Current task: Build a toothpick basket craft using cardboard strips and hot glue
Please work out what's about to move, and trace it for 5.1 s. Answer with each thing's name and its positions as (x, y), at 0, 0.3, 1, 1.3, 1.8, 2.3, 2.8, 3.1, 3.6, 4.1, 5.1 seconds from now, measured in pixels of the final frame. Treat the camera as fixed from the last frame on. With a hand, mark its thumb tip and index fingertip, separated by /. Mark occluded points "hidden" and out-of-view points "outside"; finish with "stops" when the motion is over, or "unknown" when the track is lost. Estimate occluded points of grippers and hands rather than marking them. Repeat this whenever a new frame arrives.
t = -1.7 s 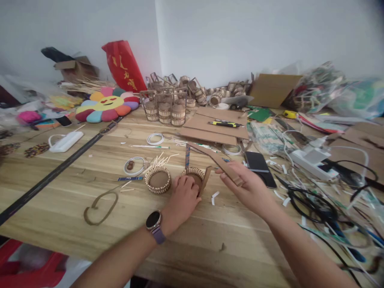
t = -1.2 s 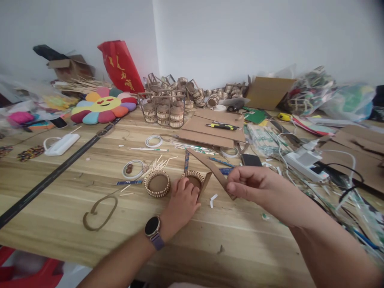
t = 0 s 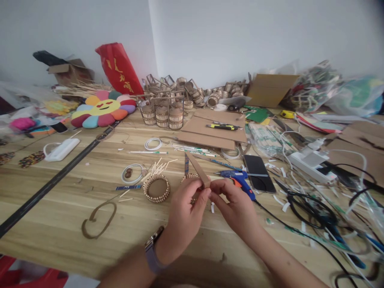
brown cardboard handle strip: (199, 170) (197, 169) (191, 177) (192, 188) (192, 186) (204, 186) (205, 187) (206, 191) (207, 199) (210, 202) (203, 199)
round toothpick basket: (191, 184) (191, 184) (184, 196) (181, 205) (181, 209) (200, 210) (202, 212) (206, 212) (213, 208) (214, 208) (211, 212)
blue hot glue gun: (239, 178) (239, 178) (239, 178) (239, 178) (239, 178) (239, 178) (239, 178) (239, 178) (242, 179) (236, 178) (273, 187)
left hand: (207, 188)/(211, 192) (206, 187)/(209, 188) (212, 191)/(214, 189) (213, 189)/(216, 188) (214, 186)/(214, 184) (220, 252)/(233, 253) (202, 177)/(203, 172) (229, 182)/(229, 185) (227, 184)/(229, 188) (228, 185)/(231, 189) (223, 184)/(224, 188)
right hand: (210, 190)/(209, 194) (208, 190)/(207, 192) (212, 195)/(205, 193) (211, 194)/(206, 192) (208, 190)/(202, 188) (218, 187)/(216, 188) (219, 188)/(216, 189) (222, 189)/(215, 189) (245, 174)/(250, 187) (241, 188)/(242, 191) (257, 194)/(257, 195)

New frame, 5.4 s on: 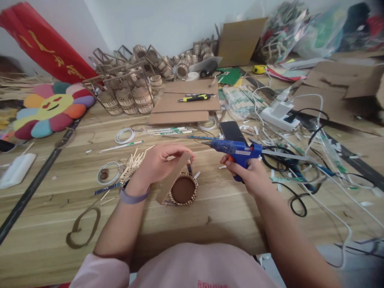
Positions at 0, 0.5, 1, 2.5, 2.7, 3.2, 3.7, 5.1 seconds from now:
brown cardboard handle strip: (173, 177) (174, 181) (176, 179) (179, 170) (178, 173) (183, 181) (182, 182) (182, 186)
blue hot glue gun: (238, 151) (239, 156) (240, 162) (244, 160) (240, 161) (233, 169) (231, 169) (230, 171)
left hand: (193, 159)/(193, 162) (189, 159)/(195, 159) (187, 157)/(197, 154) (195, 165)/(192, 162) (196, 172)/(194, 175) (197, 178)/(191, 185) (201, 175)/(191, 184) (198, 180)/(196, 182)
right hand: (223, 161)/(224, 162) (223, 165)/(223, 165) (223, 171)/(220, 173) (238, 172)/(227, 173) (241, 172)/(228, 176) (234, 180)/(224, 187) (231, 179)/(223, 189) (229, 180)/(219, 184)

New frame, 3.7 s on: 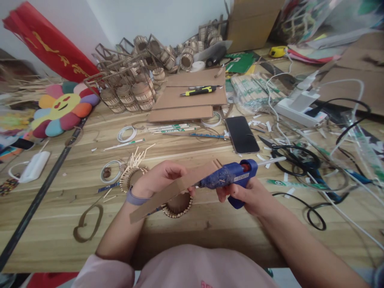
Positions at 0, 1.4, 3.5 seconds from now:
right hand: (229, 190)/(222, 198) (227, 190)/(219, 191) (234, 189)/(226, 200)

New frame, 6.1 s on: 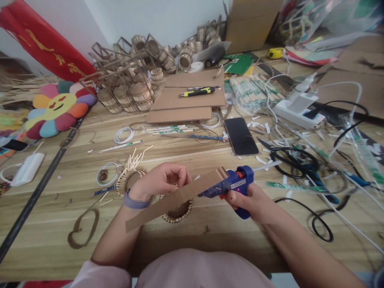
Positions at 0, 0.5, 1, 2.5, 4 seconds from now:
blue hot glue gun: (234, 184) (242, 177) (237, 182) (235, 182) (245, 183)
right hand: (227, 194)/(223, 199) (232, 188)/(229, 195) (233, 191)/(220, 199) (228, 192)/(218, 196) (241, 196)/(232, 204)

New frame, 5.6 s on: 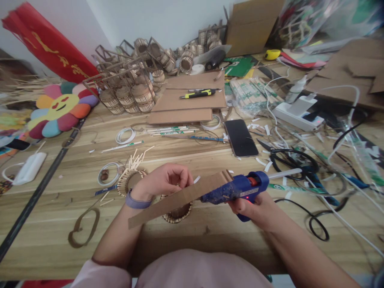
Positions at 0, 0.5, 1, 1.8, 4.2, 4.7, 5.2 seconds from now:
left hand: (193, 196)/(176, 189) (192, 196)/(177, 189) (192, 194)/(176, 189) (193, 191)/(179, 188) (191, 187)/(181, 190) (191, 191)/(185, 189) (191, 188)/(181, 190)
right hand: (234, 204)/(236, 208) (234, 204)/(228, 206) (231, 202)/(227, 205) (236, 205)/(232, 208) (227, 191)/(227, 197) (225, 194)/(225, 202) (226, 193)/(226, 201)

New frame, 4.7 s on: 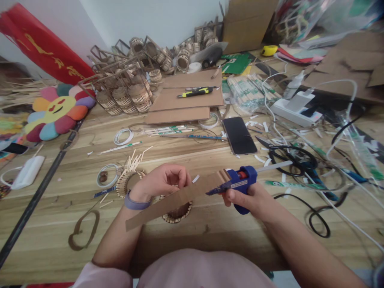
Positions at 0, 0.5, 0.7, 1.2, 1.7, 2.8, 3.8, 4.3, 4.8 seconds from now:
brown cardboard handle strip: (175, 200) (175, 200) (175, 200) (175, 200) (175, 200) (174, 191) (170, 195) (162, 193) (160, 194)
blue hot glue gun: (238, 182) (238, 181) (238, 182) (237, 183) (237, 185) (225, 172) (194, 177) stops
left hand: (190, 191)/(183, 189) (189, 188)/(180, 190) (188, 189)/(179, 189) (190, 192)/(181, 190) (190, 190)/(180, 190) (189, 196)/(182, 188) (192, 193)/(186, 191) (190, 199)/(183, 188) (189, 199)/(181, 186)
right hand: (223, 193)/(223, 201) (224, 192)/(225, 200) (224, 194)/(221, 199) (224, 194)/(224, 198) (225, 196)/(221, 199) (224, 162)/(227, 172) (210, 184)/(192, 178) (202, 189)/(192, 184) (192, 197)/(187, 191)

